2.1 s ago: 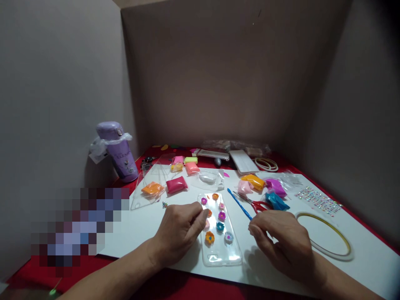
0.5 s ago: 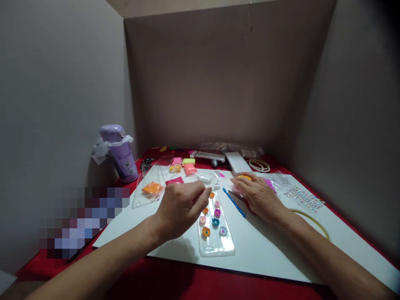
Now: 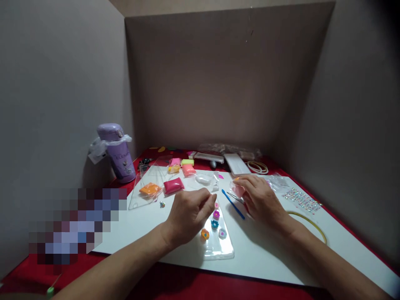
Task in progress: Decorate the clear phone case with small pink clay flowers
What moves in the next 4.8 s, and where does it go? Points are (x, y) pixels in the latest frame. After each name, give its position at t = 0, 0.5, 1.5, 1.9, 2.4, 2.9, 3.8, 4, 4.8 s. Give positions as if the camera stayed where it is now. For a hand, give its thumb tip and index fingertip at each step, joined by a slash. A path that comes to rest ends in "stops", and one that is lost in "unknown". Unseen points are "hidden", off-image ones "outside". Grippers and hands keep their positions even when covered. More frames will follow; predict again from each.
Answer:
light pink clay packet: (238, 189) (232, 214) (231, 219) (231, 219) (230, 221) (230, 221) (232, 217) (230, 220) (229, 222)
left hand: (214, 197)/(203, 213) (218, 213)/(230, 208) (221, 219)/(228, 221) (222, 222)/(230, 221) (219, 221)/(226, 223) (217, 218)/(227, 218) (223, 220)/(227, 225) (225, 220)/(225, 225) (221, 222)/(232, 224)
right hand: (241, 188)/(233, 185) (235, 215)/(226, 208) (235, 220)/(223, 213) (234, 220)/(224, 217) (233, 219)/(225, 221) (234, 221)/(228, 223) (233, 219)/(229, 223) (232, 222)/(227, 224) (233, 224)/(228, 227)

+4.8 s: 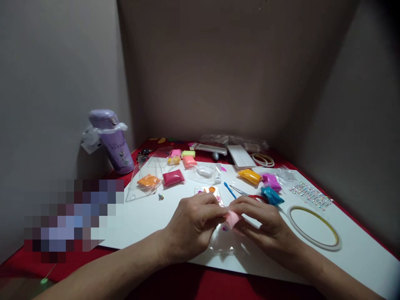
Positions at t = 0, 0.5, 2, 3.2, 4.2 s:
left hand: (222, 218)/(235, 221) (230, 222)/(231, 223) (222, 213)/(223, 220) (233, 225)/(225, 225) (222, 218)/(227, 219)

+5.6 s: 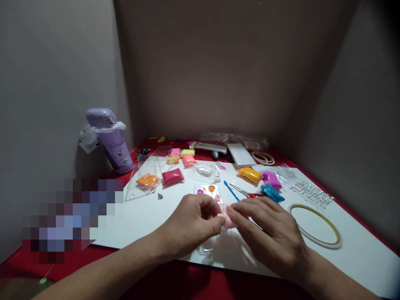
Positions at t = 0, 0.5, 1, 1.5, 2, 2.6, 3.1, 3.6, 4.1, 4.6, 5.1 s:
light pink clay packet: (228, 217) (230, 217) (232, 219) (232, 222) (233, 214) (235, 213) (235, 220) (233, 219) (239, 222) (237, 218) (234, 214)
left hand: (224, 222)/(221, 223) (226, 217)/(226, 221) (222, 220)/(225, 221) (222, 220)/(221, 224) (219, 205)/(217, 205) (221, 212)/(221, 206) (228, 225)/(236, 226) (224, 215)/(230, 215) (230, 220)/(236, 218) (226, 219)/(239, 218) (231, 215)/(229, 218)
right hand: (240, 220)/(228, 213) (238, 216)/(228, 216) (238, 219)/(230, 221) (237, 222)/(227, 224) (238, 214)/(230, 214) (237, 214)/(238, 221) (236, 223)/(233, 226) (229, 237)/(230, 201) (235, 225)/(228, 220) (233, 222)/(224, 216) (235, 220)/(225, 210)

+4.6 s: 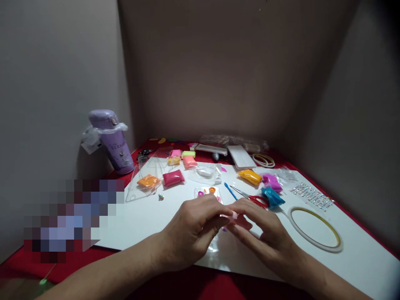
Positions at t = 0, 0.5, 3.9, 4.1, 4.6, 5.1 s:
light pink clay packet: (238, 220) (235, 216) (235, 213) (234, 211) (237, 212) (236, 215)
left hand: (227, 220)/(240, 220) (232, 217)/(229, 219) unknown
right hand: (233, 223)/(224, 217) (235, 222)/(226, 211) (236, 218)/(228, 212) (236, 217)/(228, 209) (237, 216)/(230, 205) (237, 216)/(233, 203)

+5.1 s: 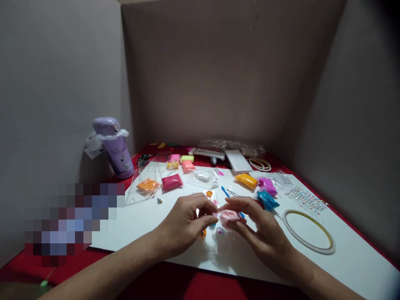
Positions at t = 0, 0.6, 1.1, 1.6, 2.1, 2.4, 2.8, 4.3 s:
light pink clay packet: (229, 217) (221, 219) (219, 216) (226, 214) (229, 215) (228, 218) (228, 224) (225, 220)
left hand: (217, 217)/(219, 219) (208, 215)/(211, 222) (209, 212)/(212, 222) (214, 212)/(214, 217) (214, 211)/(214, 211) (218, 217)/(217, 213) (219, 219)/(216, 221) (213, 210)/(215, 213)
right hand: (231, 218)/(226, 205) (234, 217)/(226, 212) (236, 216)/(229, 216) (227, 223)/(226, 200) (225, 219)/(230, 214) (224, 220)/(229, 219) (227, 228)/(226, 222) (230, 222)/(224, 220)

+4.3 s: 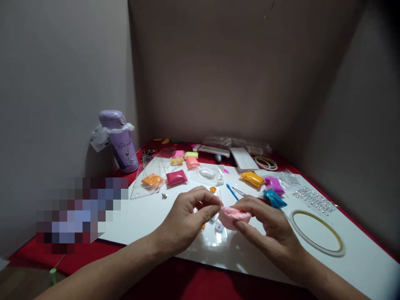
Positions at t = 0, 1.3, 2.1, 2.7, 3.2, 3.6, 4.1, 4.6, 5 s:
left hand: (221, 207)/(223, 210) (222, 208)/(225, 211) (226, 215)/(224, 217) (226, 215)/(229, 216) (228, 218)/(233, 216) (228, 218)/(234, 216) (227, 215)/(232, 214) (228, 214)/(230, 217) (228, 220)/(227, 216)

